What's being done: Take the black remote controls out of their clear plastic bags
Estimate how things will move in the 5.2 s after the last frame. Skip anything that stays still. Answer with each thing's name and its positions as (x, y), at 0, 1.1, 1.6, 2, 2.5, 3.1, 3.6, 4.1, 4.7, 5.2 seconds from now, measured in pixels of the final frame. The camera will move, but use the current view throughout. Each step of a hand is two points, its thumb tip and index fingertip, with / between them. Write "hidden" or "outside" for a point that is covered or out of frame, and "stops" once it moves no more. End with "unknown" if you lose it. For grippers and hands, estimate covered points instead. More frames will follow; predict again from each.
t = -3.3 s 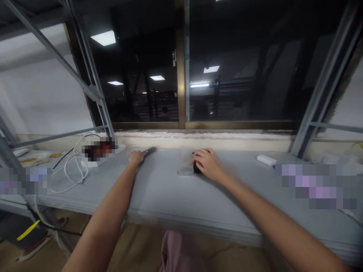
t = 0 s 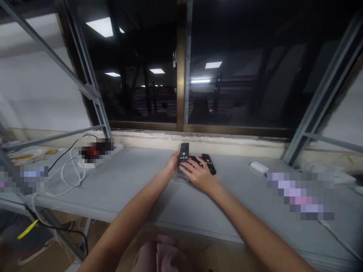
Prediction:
black remote control: (184, 155) (224, 156) (219, 162) (217, 162) (217, 164) (217, 164) (217, 164) (217, 164) (217, 164) (213, 160)
clear plastic bag: (183, 166) (172, 157) (179, 163) (180, 169) (180, 169) (180, 172) (180, 166) (182, 149) (175, 149) (157, 151)
left hand: (181, 152)/(188, 153) (164, 148)/(168, 148) (182, 154)/(174, 144) (188, 166)/(186, 159) (165, 149)/(166, 151) (164, 157)/(164, 160) (165, 154)/(165, 157) (174, 144)/(187, 150) (174, 144)/(183, 148) (158, 143)/(161, 146)
right hand: (187, 171)/(181, 168) (219, 156)/(220, 155) (220, 166)/(218, 159) (219, 167)/(217, 160) (218, 160)/(216, 157) (177, 177)/(174, 172) (185, 165)/(183, 168) (187, 160)/(187, 163) (188, 163)/(185, 163) (210, 157)/(212, 152)

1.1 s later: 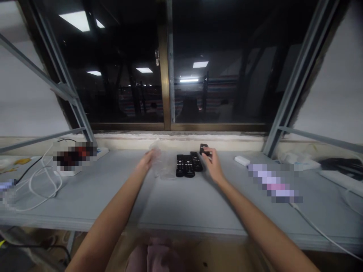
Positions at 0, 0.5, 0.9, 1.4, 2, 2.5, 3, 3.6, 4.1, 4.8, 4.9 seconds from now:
black remote control: (205, 153) (204, 159) (202, 159) (201, 161) (201, 161) (201, 161) (201, 161) (201, 161) (199, 158) (196, 146) (191, 150)
clear plastic bag: (161, 157) (168, 163) (169, 169) (169, 169) (169, 172) (169, 166) (170, 148) (164, 149) (145, 153) stops
left hand: (152, 149)/(156, 149) (171, 154)/(162, 145) (176, 166)/(174, 159) (152, 150)/(154, 152) (152, 158)/(153, 162) (153, 155)/(153, 159) (161, 144)/(174, 150) (160, 144)/(170, 148) (145, 145)/(148, 147) (146, 149)/(146, 148) (145, 149)/(145, 148)
right hand: (204, 153)/(205, 152) (207, 162)/(205, 156) (206, 164)/(205, 157) (205, 157)/(203, 154) (164, 177)/(162, 173) (172, 165)/(170, 168) (174, 160)/(174, 163) (175, 162)/(173, 163) (198, 155)/(199, 149) (199, 150)/(196, 149) (192, 147)/(186, 150)

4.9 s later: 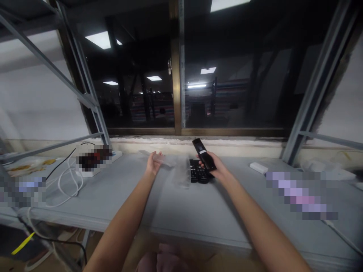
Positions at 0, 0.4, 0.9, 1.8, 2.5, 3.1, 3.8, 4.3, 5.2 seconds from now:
black remote control: (204, 155) (184, 163) (183, 165) (180, 164) (178, 164) (182, 159) (181, 156) (179, 153) (147, 164)
clear plastic bag: (157, 159) (156, 159) (156, 156) (169, 161) (166, 156) (173, 152) (179, 153) (179, 155) (146, 167)
left hand: (156, 152)/(157, 152) (153, 152)/(155, 152) (157, 151)/(157, 151) (178, 155)/(178, 153) (169, 150)/(173, 149) (176, 149)/(181, 149) (178, 152)/(187, 151) (183, 154)/(188, 153) (149, 161)/(147, 158)
right hand: (204, 152)/(198, 155) (188, 171)/(184, 162) (186, 171)/(183, 165) (183, 171)/(184, 158) (182, 171)/(183, 158) (183, 168)/(183, 156) (181, 171)/(180, 159) (188, 164)/(185, 160) (183, 177)/(178, 179)

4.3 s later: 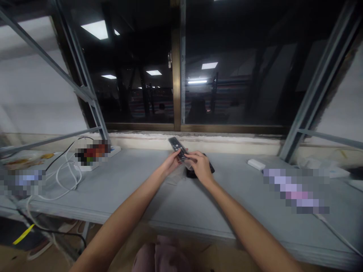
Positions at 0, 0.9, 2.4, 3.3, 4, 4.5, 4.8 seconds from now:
black remote control: (178, 149) (145, 159) (142, 162) stops
black remote control: (210, 165) (210, 165) hidden (202, 153) (184, 157) (185, 161) (182, 159)
clear plastic bag: (178, 150) (144, 162) (140, 164) stops
clear plastic bag: (176, 175) (178, 171) (172, 149) (160, 151) (158, 156) (159, 155) (159, 148)
left hand: (181, 150)/(187, 149) (148, 156)/(146, 153) (172, 142)/(179, 145) (165, 148)/(168, 145) (156, 148)/(160, 145) (155, 147)/(159, 144) (164, 144)/(168, 143)
right hand: (187, 160)/(183, 156) (181, 173)/(176, 174) (190, 160)/(187, 151) (203, 151)/(200, 157) (188, 163)/(186, 156) (189, 165)/(186, 160) (185, 165)/(185, 158)

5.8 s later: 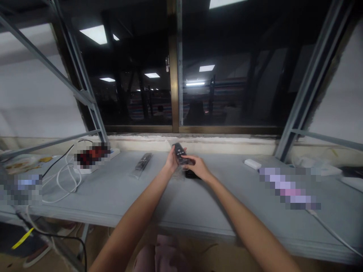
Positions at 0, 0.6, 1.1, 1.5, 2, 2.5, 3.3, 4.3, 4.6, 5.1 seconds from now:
black remote control: (180, 154) (185, 151) (166, 153) (158, 158) (149, 163) stops
black remote control: (198, 171) (198, 171) (198, 171) (198, 171) hidden hidden (197, 166) (186, 160) (183, 167) (181, 164)
clear plastic bag: (177, 150) (187, 155) (168, 159) (158, 163) (147, 167) stops
clear plastic bag: hidden hidden hidden (179, 172) (189, 152) (181, 151) (166, 154) (161, 156) (158, 153) (163, 152)
left hand: (176, 147)/(185, 148) (185, 149)/(188, 151) (162, 146)/(164, 146) unknown
right hand: (182, 167)/(180, 156) (188, 160)/(186, 154) (176, 175)/(178, 156) (182, 175)/(178, 177) (197, 153)/(196, 153) (188, 160)/(187, 158) (198, 166)/(198, 164) (187, 160)/(182, 156) (185, 170)/(179, 163) (184, 172)/(180, 164)

